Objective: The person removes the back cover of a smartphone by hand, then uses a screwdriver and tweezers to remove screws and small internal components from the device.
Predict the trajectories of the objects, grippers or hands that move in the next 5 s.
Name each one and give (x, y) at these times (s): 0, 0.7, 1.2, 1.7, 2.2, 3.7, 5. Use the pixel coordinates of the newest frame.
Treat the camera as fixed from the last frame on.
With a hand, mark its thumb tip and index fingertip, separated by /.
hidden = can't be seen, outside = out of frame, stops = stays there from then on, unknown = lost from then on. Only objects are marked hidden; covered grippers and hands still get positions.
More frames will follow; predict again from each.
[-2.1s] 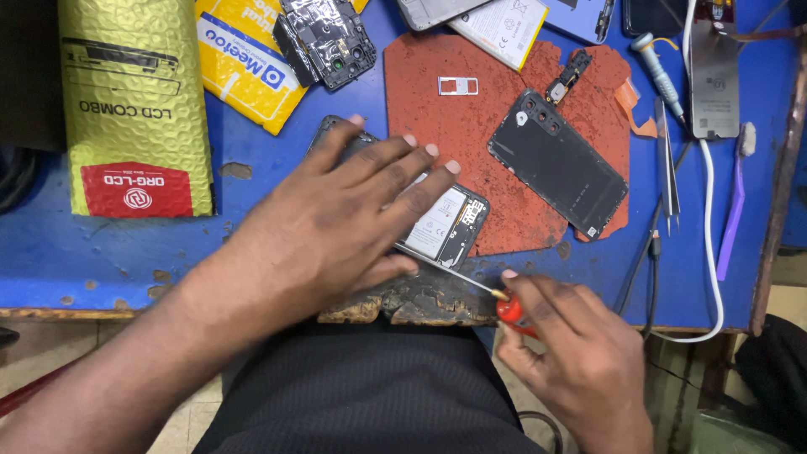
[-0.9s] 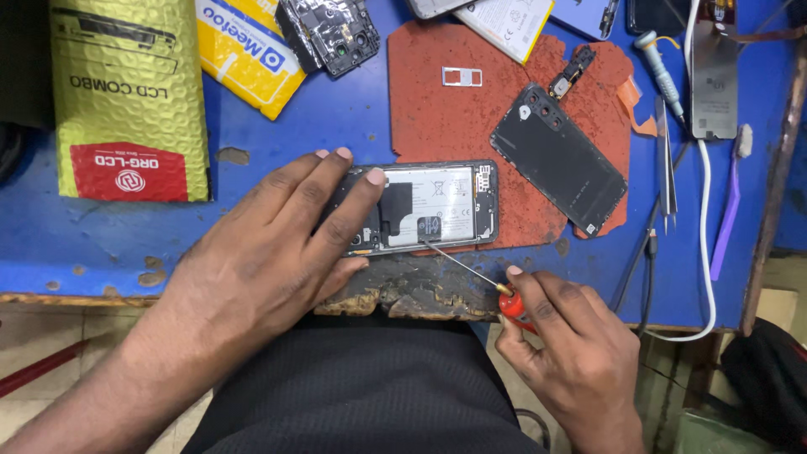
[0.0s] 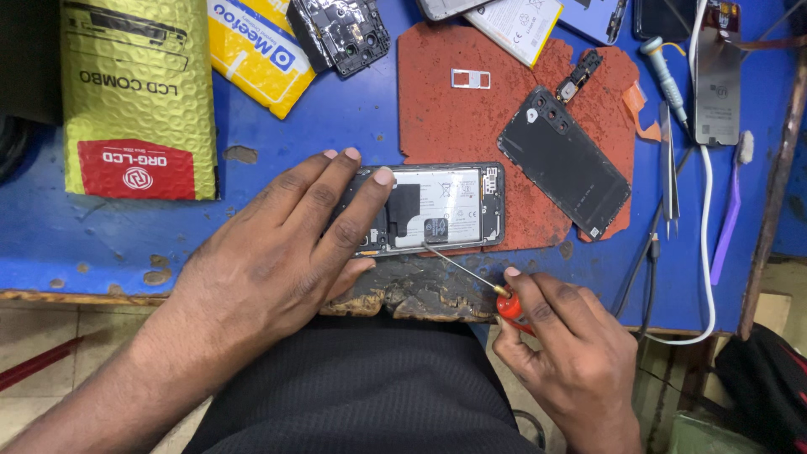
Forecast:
opened smartphone with exposed battery: (416, 209) (417, 211) (414, 215) (414, 215) (414, 215) (442, 193) (443, 190)
red electric glue remover tool: (509, 306) (493, 310) (478, 319) (422, 434) (482, 400) (457, 336) (461, 339)
left hand: (370, 268)/(381, 171) (369, 267)/(377, 170) (370, 313)/(392, 237) (276, 452)/(267, 444) (253, 422)/(244, 430) (384, 288)/(363, 194) (386, 287)/(367, 200)
right hand: (511, 317)/(517, 271) (492, 320)/(498, 273) (473, 328)/(474, 278) (430, 428)/(407, 396) (484, 398)/(469, 364) (448, 352)/(460, 298) (452, 359)/(463, 301)

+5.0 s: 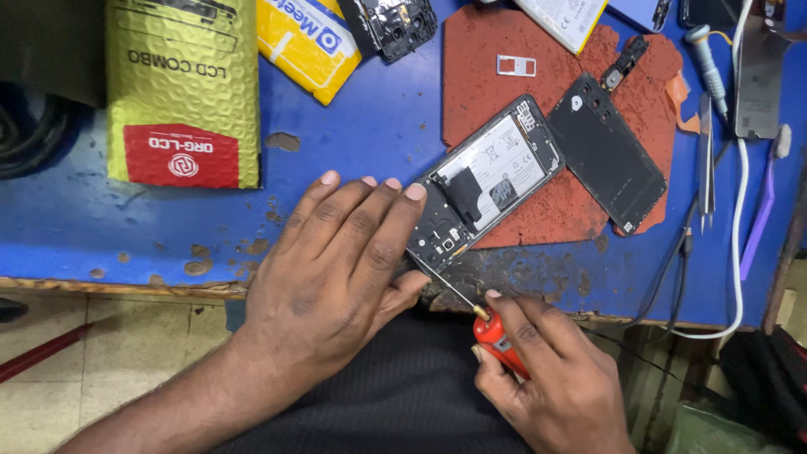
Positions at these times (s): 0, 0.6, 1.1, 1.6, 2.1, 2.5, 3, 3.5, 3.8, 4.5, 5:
red electric glue remover tool: (492, 332) (515, 337) (536, 325) (537, 317) (536, 316) (537, 316) (530, 320) (529, 319) (529, 317) (524, 319) (520, 322)
right hand: (481, 352)/(496, 294) (506, 356)/(519, 301) (529, 341)/(538, 291) (531, 333)/(542, 286) (529, 330)/(540, 284) (533, 330)/(542, 284) (523, 337)/(533, 288) (522, 334)/(533, 286) (521, 332)/(531, 283) (518, 331)/(525, 286) (514, 333)/(521, 287)

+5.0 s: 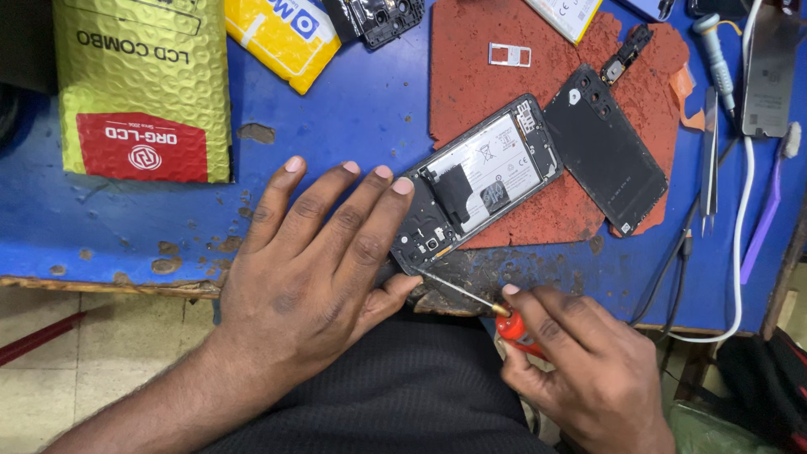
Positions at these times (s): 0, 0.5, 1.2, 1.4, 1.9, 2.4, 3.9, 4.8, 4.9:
opened smartphone with exposed battery: (470, 184) (470, 184) (473, 186) (474, 186) (474, 186) (477, 188) (466, 190) (464, 210) (468, 225)
red electric glue remover tool: (512, 327) (536, 314) (549, 305) (549, 305) (546, 306) (538, 314) (472, 396) (765, 252) (764, 249)
left hand: (419, 284)/(399, 185) (416, 282)/(399, 185) (418, 282)/(399, 186) (417, 281)/(400, 186) (417, 282)/(398, 187) (414, 280)/(401, 188) (380, 333)/(369, 331) (419, 271)/(461, 166) (418, 284)/(474, 183)
right hand: (505, 337)/(513, 290) (532, 326)/(543, 279) (540, 323)/(556, 270) (540, 321)/(555, 272) (537, 323)/(555, 270) (532, 328)/(545, 276) (474, 434)/(460, 377) (733, 238)/(801, 235) (732, 240)/(797, 235)

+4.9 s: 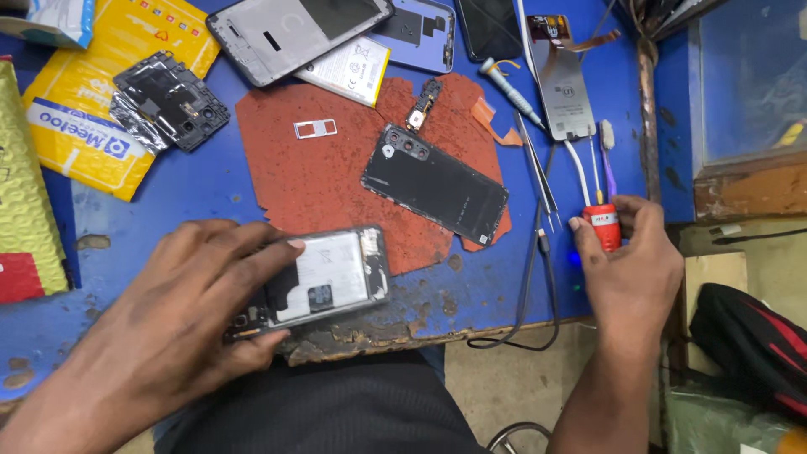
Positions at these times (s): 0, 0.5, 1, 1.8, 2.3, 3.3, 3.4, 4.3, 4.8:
opened smartphone with exposed battery: (298, 280) (333, 260) (336, 259) (335, 245) (323, 240) (311, 232) stops
red electric glue remover tool: (603, 223) (584, 224) stops
black phone back cover: (434, 184) (435, 184) (449, 188) (582, 106) (579, 107) (571, 111) stops
light blue precision screwdriver: (512, 93) (512, 93) (512, 93) (512, 93) (565, 46) (449, 262) (439, 263) (420, 255) (437, 254)
left hand: (277, 343)/(290, 244) (312, 312)/(335, 222) (315, 313)/(339, 231) (315, 299)/(335, 210) (295, 293)/(299, 202) (169, 211)/(192, 211) (162, 204)/(178, 208) (105, 298)/(107, 260) (359, 242)/(359, 228)
right hand: (577, 223)/(621, 204) (457, 239)/(480, 159) (462, 247)/(486, 177) (605, 117)/(613, 103) (548, 83)/(588, 7) (432, 266)/(464, 228) (418, 269)/(447, 242) (421, 270)/(421, 244) (440, 262)/(439, 233)

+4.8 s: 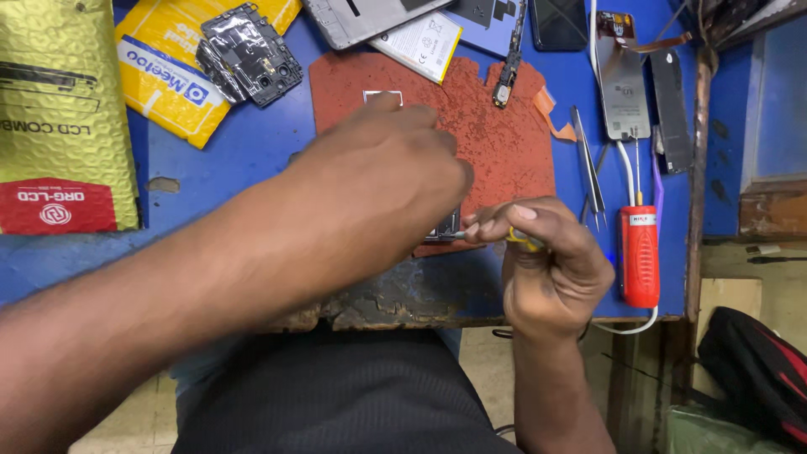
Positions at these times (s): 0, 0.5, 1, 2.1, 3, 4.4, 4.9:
light blue precision screwdriver: (502, 236) (494, 238) (499, 242) (522, 217) (512, 228) (511, 212) (530, 223)
left hand: (425, 214)/(428, 200) (419, 249)/(435, 224) (423, 243)/(432, 222) (365, 143)/(387, 129) (352, 106)/(374, 99) (413, 237)/(437, 205) (427, 230)/(443, 204)
right hand: (516, 242)/(520, 212) (494, 262)/(518, 220) (493, 255)/(522, 221) (509, 220)/(564, 186) (512, 227)/(525, 208) (485, 220)/(534, 179) (519, 226)/(567, 186)

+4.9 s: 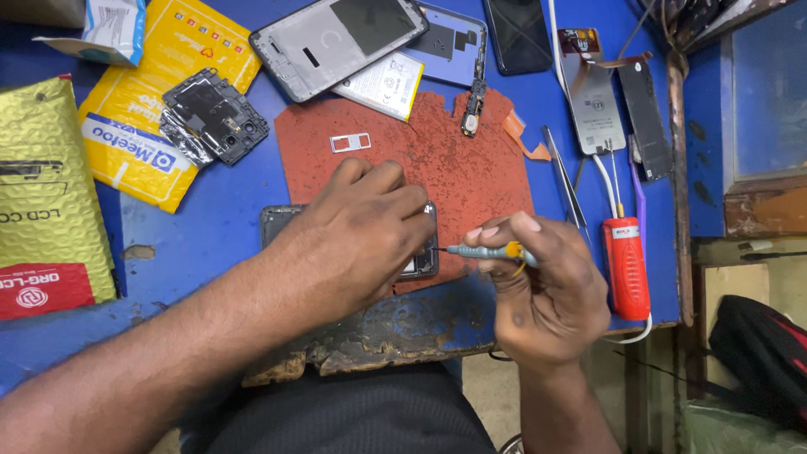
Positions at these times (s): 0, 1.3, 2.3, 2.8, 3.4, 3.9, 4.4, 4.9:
light blue precision screwdriver: (492, 252) (485, 235) (472, 226) (469, 223) (493, 233) (488, 201) (476, 203) (473, 196)
left hand: (401, 263)/(413, 237) (355, 156)/(324, 152) (388, 229)/(400, 208) (388, 231)/(401, 210) (396, 244)/(418, 215) (320, 182)/(338, 166) (334, 169)/(348, 159) (399, 233)/(409, 216)
right hand: (488, 252)/(521, 214) (484, 228)/(484, 207) (479, 224)/(484, 199) (470, 235)/(484, 196) (493, 231)/(532, 193) (478, 197)/(510, 163) (484, 193)/(485, 171) (486, 191)/(483, 165)

